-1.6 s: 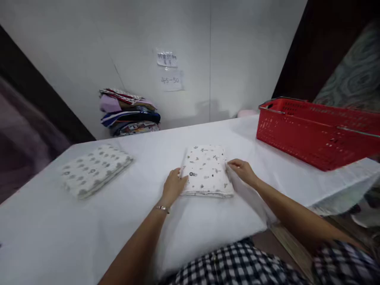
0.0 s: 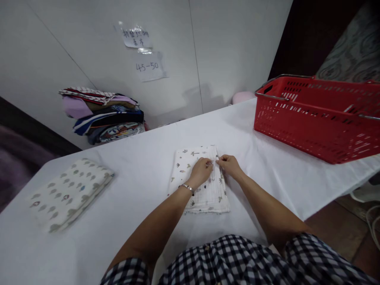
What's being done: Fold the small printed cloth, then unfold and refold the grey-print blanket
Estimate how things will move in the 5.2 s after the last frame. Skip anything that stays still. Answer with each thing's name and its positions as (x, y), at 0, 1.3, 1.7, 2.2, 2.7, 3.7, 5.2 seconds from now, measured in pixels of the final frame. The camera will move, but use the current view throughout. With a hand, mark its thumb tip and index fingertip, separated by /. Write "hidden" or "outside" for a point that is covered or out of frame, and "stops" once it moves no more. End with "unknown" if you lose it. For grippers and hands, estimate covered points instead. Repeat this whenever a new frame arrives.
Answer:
left hand: (211, 165)/(212, 163) (216, 165)/(216, 166) (220, 167)/(218, 168) (217, 167)/(217, 168) (218, 166)/(216, 167) (216, 167)/(215, 166) (215, 167)/(213, 165)

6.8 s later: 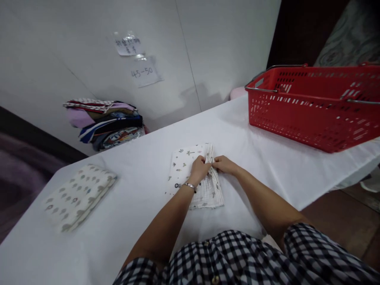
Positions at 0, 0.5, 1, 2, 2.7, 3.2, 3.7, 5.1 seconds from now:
white folded cloth with small animal and tree prints: (195, 175) (195, 177) (195, 178) (189, 180) stops
left hand: (208, 165)/(207, 163) (212, 166)/(211, 166) (177, 162)/(172, 163) (192, 144)/(194, 146) (196, 147)/(196, 148) (194, 144)/(196, 144) (196, 143)/(198, 144) (196, 148)/(197, 149)
right hand: (213, 167)/(216, 167) (212, 163)/(216, 167) (210, 164)/(215, 167) (198, 146)/(199, 148) (198, 146)/(199, 145) (198, 146)/(199, 146) (199, 146)/(198, 145) (200, 147)/(195, 146)

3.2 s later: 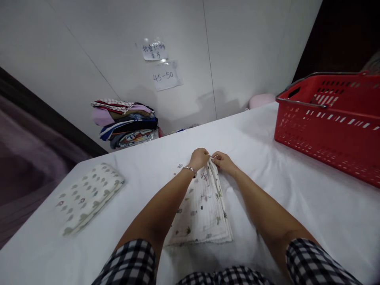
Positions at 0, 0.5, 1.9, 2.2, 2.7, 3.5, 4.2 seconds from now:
white folded cloth with small animal and tree prints: (198, 199) (197, 198) (197, 198) (198, 198) (196, 195) (194, 197) (190, 195)
left hand: (207, 157)/(209, 157) (210, 157)/(212, 157) (210, 163)/(211, 164) (211, 164)/(213, 165) (217, 173)/(214, 168) (234, 201)/(223, 181) (218, 237)/(227, 216)

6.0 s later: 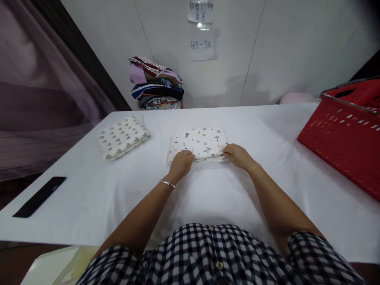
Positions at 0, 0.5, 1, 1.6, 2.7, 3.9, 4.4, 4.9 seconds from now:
white folded cloth with small animal and tree prints: (198, 146) (199, 147) (198, 146) (203, 146) (203, 147) (205, 147) (204, 159) (208, 158)
left hand: (194, 158)/(196, 159) (198, 162)/(199, 157) (199, 160)/(200, 158) (178, 164)/(179, 162) (173, 162)/(169, 166) (177, 163)/(174, 159) (168, 166)/(164, 156) (180, 163)/(176, 154)

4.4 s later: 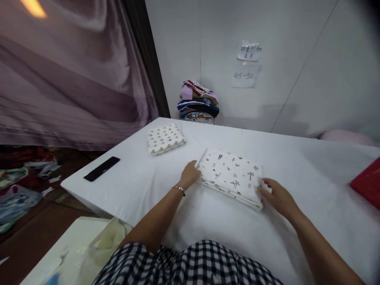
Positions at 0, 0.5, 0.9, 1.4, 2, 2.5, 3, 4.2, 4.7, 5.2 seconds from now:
left hand: (199, 171)/(197, 162) (210, 172)/(208, 163) (210, 172)/(208, 163) (209, 173)/(208, 164) (207, 171)/(207, 162) (201, 165)/(201, 163) (201, 164)/(199, 165) stops
right hand: (256, 187)/(258, 181) (241, 171)/(245, 164) (219, 159)/(223, 152) (210, 152)/(213, 148) (208, 150)/(211, 150) (209, 155)/(211, 149) (208, 154)/(206, 154) (208, 154)/(207, 155) (209, 155)/(206, 156) (206, 155)/(204, 156)

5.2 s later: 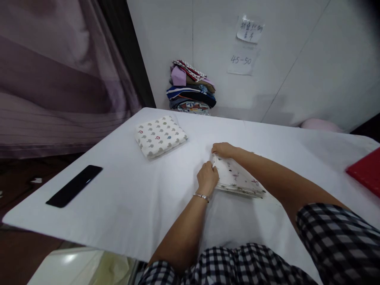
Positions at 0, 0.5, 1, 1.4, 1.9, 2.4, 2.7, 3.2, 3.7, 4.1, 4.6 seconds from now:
left hand: (213, 167)/(213, 168) (213, 166)/(212, 169) (212, 163)/(209, 162) (207, 160)/(205, 160) (255, 188)/(255, 184) (269, 190)/(269, 188) (275, 190)/(270, 189) (271, 193)/(273, 188) (274, 193)/(276, 191) (272, 193)/(276, 190) (271, 191)/(276, 187)
right hand: (216, 153)/(212, 154) (256, 156)/(255, 152) (271, 176)/(272, 166) (270, 174)/(267, 168) (281, 197)/(277, 197) (282, 196)/(276, 193) (278, 195)/(274, 192) (279, 196)/(275, 195) (280, 196)/(277, 199) stops

